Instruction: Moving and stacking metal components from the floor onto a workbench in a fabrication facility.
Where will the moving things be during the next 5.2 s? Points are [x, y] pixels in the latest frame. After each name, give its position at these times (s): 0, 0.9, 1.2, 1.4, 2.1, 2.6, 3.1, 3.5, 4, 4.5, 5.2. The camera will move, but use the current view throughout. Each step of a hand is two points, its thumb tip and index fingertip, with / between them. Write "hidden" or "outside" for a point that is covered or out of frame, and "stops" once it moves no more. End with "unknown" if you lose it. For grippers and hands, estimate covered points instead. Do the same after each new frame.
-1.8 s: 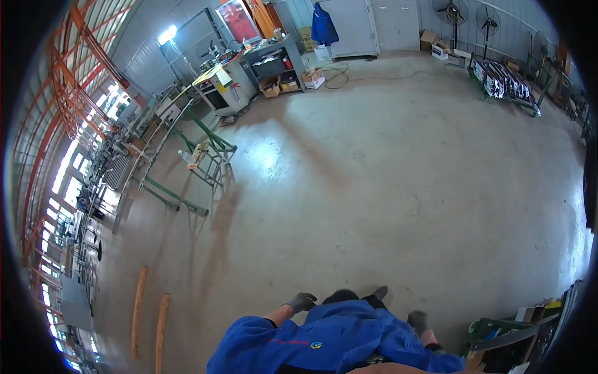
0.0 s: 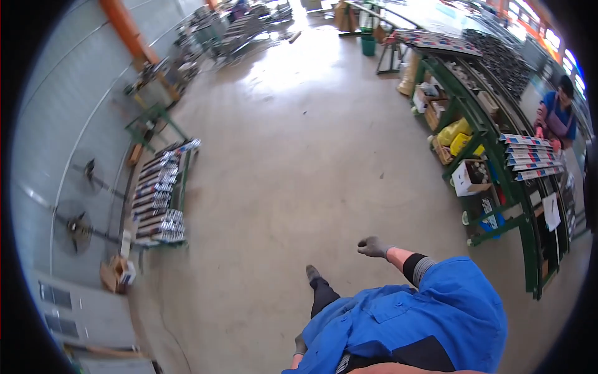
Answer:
left hand: [307, 331]/[309, 329] [262, 178]/[263, 181] [264, 148]/[263, 153] [264, 128]/[262, 131] [260, 79]/[258, 84] [255, 71]/[255, 75] [249, 51]/[248, 53] [250, 49]/[251, 51] [246, 37]/[247, 38] [245, 36]/[246, 37] [241, 33]/[242, 33]
right hand: [358, 252]/[359, 246] [337, 144]/[340, 148] [326, 98]/[328, 102] [327, 104]/[331, 110] [309, 67]/[310, 70] [290, 47]/[292, 50] [285, 43]/[286, 45] [276, 30]/[277, 32] [276, 28]/[277, 30] [271, 26]/[271, 27] [264, 24]/[265, 25]

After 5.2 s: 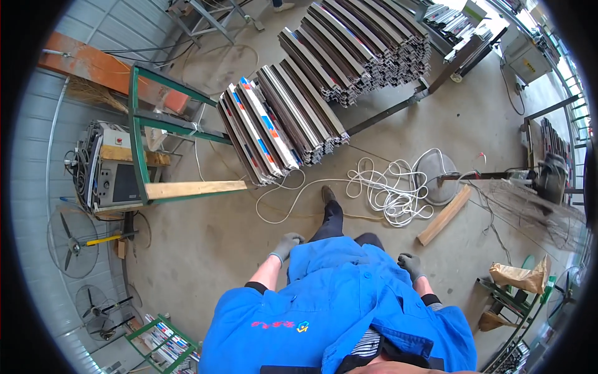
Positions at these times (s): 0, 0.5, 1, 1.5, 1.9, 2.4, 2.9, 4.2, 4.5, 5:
left hand: [299, 241]/[303, 240] [283, 213]/[289, 212] [296, 181]/[300, 179] [303, 165]/[305, 164] [304, 191]/[307, 192] [314, 172]/[318, 173] [317, 174]/[321, 175] [303, 228]/[305, 225] [308, 236]/[309, 233] [300, 229]/[303, 226]
right hand: [401, 255]/[399, 255] [391, 205]/[391, 204] [382, 119]/[380, 119] [349, 80]/[350, 67] [350, 86]/[345, 79] [378, 104]/[377, 108] [370, 103]/[368, 106] [369, 153]/[370, 152] [365, 156]/[365, 155] [361, 156]/[360, 155]

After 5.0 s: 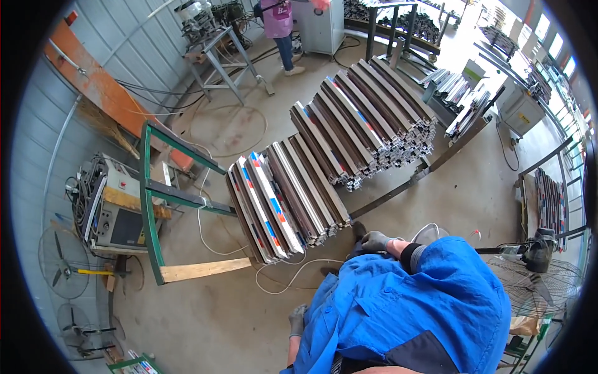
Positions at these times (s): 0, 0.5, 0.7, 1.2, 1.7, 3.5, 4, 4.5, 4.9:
left hand: [303, 308]/[305, 305] [302, 311]/[304, 308] [300, 308]/[303, 305] [286, 299]/[289, 297] [305, 299]/[307, 297] [350, 203]/[351, 203] [373, 169]/[370, 171] [401, 126]/[393, 123] [411, 116]/[399, 114]
right hand: [364, 246]/[363, 244] [363, 245]/[361, 243] [363, 244]/[361, 242] [363, 245]/[361, 242] [374, 243]/[373, 241] [434, 135]/[432, 134] [438, 140]/[434, 142] [426, 111]/[426, 116] [419, 115]/[416, 121]

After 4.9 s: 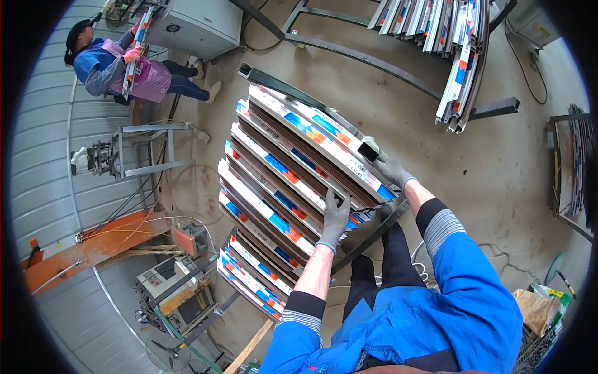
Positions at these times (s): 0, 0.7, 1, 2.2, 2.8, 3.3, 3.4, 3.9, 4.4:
left hand: [348, 199]/[331, 189] [351, 198]/[325, 190] [350, 200]/[323, 191] [357, 220]/[341, 206] [337, 307]/[329, 303] [358, 319]/[361, 313] [355, 321]/[359, 316] [339, 317]/[346, 314] [327, 332]/[335, 332]
right hand: [372, 159]/[372, 157] [363, 162]/[369, 167] [361, 169]/[367, 169] [379, 161]/[382, 159] [398, 214]/[404, 202] [398, 267]/[404, 252] [399, 263]/[402, 247] [446, 205]/[451, 187] [471, 204]/[478, 198]

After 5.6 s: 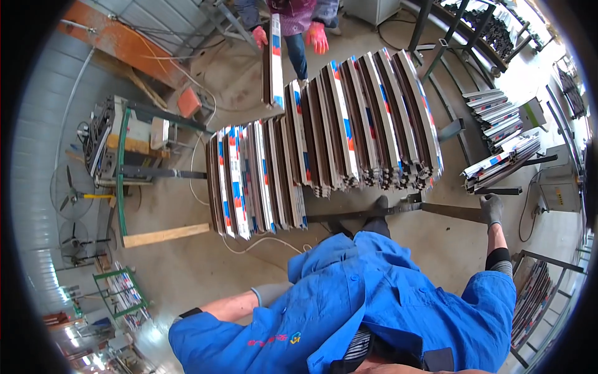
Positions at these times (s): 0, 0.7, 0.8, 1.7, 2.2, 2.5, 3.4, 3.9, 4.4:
left hand: [301, 295]/[308, 296] [300, 303]/[304, 302] [300, 304]/[303, 303] [285, 293]/[291, 294] [284, 270]/[287, 272] [297, 262]/[300, 265] [325, 320]/[328, 319] [322, 330]/[326, 323] [290, 347]/[293, 345]
right hand: [483, 198]/[485, 198] [483, 197]/[487, 197] [483, 196]/[487, 197] [481, 197]/[483, 197] [481, 198]/[484, 199] [479, 196]/[482, 197] [489, 194]/[489, 196] [489, 187]/[496, 186] [343, 196]/[344, 195]

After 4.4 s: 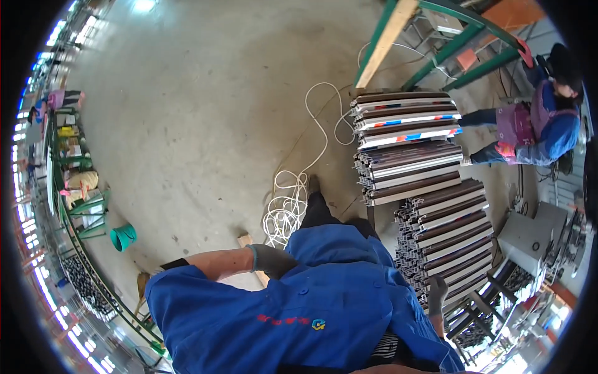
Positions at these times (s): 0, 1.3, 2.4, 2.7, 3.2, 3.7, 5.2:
white cable and thin yellow hose: [320, 127] [320, 138] [312, 115] [312, 122] [311, 130] [295, 104] [414, 70]
left hand: [286, 274]/[287, 273] [254, 122]/[257, 114] [258, 117]/[261, 112] [255, 112]/[257, 108] [295, 87]/[295, 95] [336, 79]/[337, 89] outside/[494, 9]
right hand: [434, 281]/[432, 280] [311, 128]/[323, 127] [311, 104]/[314, 105] [308, 105]/[310, 108] [298, 114]/[301, 117] [276, 118]/[279, 120] [334, 116]/[346, 120]

